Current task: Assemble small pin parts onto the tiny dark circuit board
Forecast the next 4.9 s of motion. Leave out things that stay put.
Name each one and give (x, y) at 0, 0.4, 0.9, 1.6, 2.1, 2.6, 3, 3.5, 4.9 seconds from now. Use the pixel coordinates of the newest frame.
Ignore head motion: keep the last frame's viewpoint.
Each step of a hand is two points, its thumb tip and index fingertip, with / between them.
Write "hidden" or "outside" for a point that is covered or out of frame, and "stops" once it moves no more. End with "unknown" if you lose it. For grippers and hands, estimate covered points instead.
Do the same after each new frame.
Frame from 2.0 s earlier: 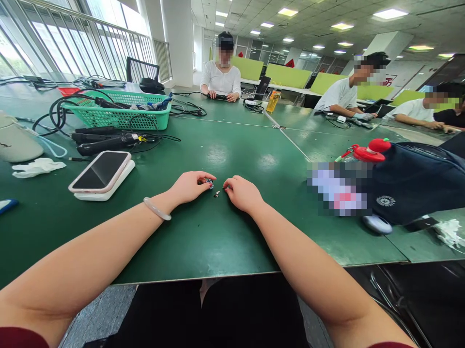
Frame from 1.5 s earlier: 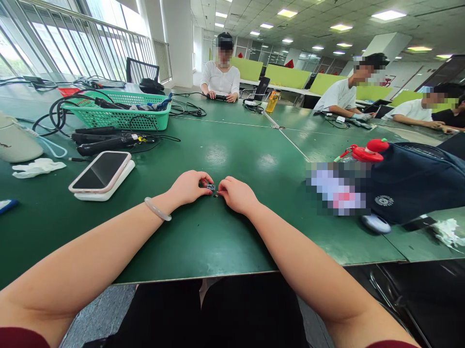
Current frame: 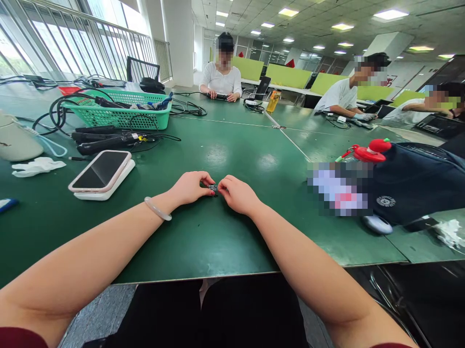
left hand: (215, 193)/(213, 186) (213, 192)/(211, 185) (216, 194)/(215, 188) (212, 188)/(209, 182) (213, 188)/(210, 182) (220, 184)/(215, 180) stops

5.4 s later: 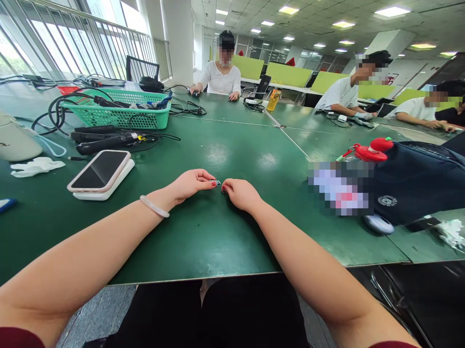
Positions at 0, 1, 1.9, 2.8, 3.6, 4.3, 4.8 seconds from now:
tiny dark circuit board: (217, 183) (217, 186) (216, 187) (206, 180) hidden hidden (218, 178)
left hand: (218, 185)/(215, 181) (220, 191)/(216, 185) (219, 195)/(216, 187) (206, 185)/(211, 179) (156, 169)/(156, 168) (202, 167)/(206, 167) (219, 173)/(221, 172)
right hand: (224, 187)/(223, 193) (232, 187)/(231, 190) (222, 186)/(220, 186) (214, 189)/(224, 194) (224, 175)/(230, 183) (222, 180)/(226, 184) (218, 186)/(221, 184)

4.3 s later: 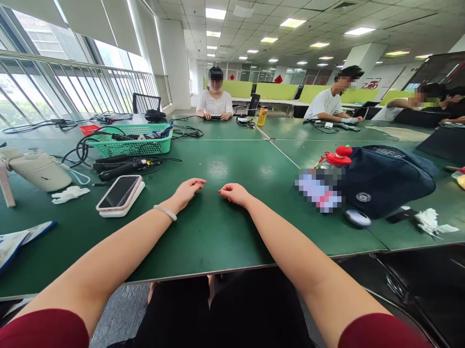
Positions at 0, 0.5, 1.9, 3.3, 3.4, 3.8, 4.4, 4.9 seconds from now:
left hand: (201, 183)/(205, 183) (214, 187)/(216, 185) (213, 194)/(216, 188) (215, 196)/(219, 189) (215, 196)/(219, 190) (216, 198)/(221, 189) (216, 200)/(219, 187) (215, 197)/(216, 188)

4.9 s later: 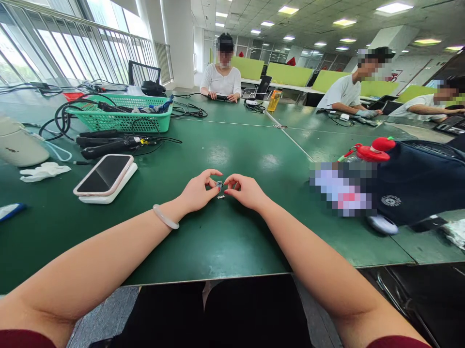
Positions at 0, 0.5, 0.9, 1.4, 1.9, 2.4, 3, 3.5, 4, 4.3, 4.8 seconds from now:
left hand: (220, 188)/(222, 177) (215, 184)/(217, 178) (213, 183)/(217, 178) (216, 184)/(216, 179) (217, 186)/(215, 181) (217, 190)/(214, 184) (222, 194)/(221, 187) (221, 194)/(219, 186) (222, 194)/(221, 186) (219, 190)/(217, 184) (217, 190)/(216, 183)
right hand: (226, 192)/(226, 187) (222, 196)/(223, 198) (224, 194)/(224, 198) (226, 191)/(227, 194) (227, 195)/(227, 198) (225, 195)/(226, 196) (226, 188)/(223, 191) (225, 186)/(223, 188) (224, 188)/(226, 194) (222, 196)/(225, 196) (224, 195)/(224, 198)

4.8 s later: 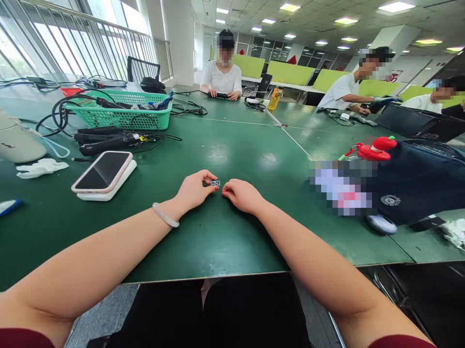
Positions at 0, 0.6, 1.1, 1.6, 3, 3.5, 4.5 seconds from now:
left hand: (217, 188)/(215, 181) (224, 195)/(220, 189) (224, 194)/(221, 188) (220, 188)/(220, 182) (223, 187)/(220, 182) (224, 183)/(221, 179) (224, 183)/(220, 181)
right hand: (224, 193)/(224, 196) (221, 187)/(223, 191) (223, 184)/(225, 187) (224, 181)/(228, 194) (226, 180)/(222, 181) (224, 182)/(220, 182) (223, 184)/(216, 179)

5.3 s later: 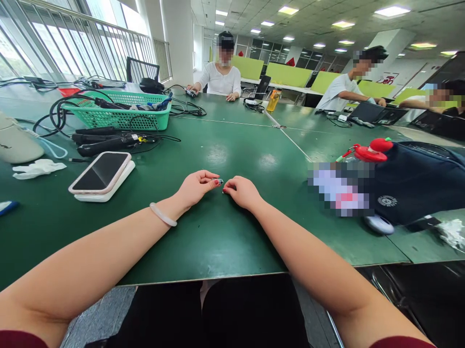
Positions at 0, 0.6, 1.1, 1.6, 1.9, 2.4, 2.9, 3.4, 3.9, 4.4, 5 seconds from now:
small metal pin part: (223, 191) (226, 189) (228, 183) hidden hidden hidden (228, 191) (224, 193) (224, 187) (221, 187) (219, 186)
left hand: (221, 182)/(218, 179) (223, 188)/(220, 182) (223, 190)/(220, 184) (221, 190)/(219, 184) (221, 188)/(219, 182) (222, 189)/(219, 184) (222, 190)/(219, 184) (222, 191)/(219, 184) (223, 193)/(219, 186) (223, 192)/(220, 185) (223, 184)/(223, 179)
right hand: (224, 189)/(224, 192) (231, 191)/(228, 190) (235, 182)/(234, 185) (234, 184)/(230, 183) (225, 190)/(222, 183) (225, 194)/(226, 191) (230, 185)/(230, 190) (229, 192)/(229, 194) (228, 184)/(228, 187) (225, 185)/(223, 188) (219, 189)/(222, 188)

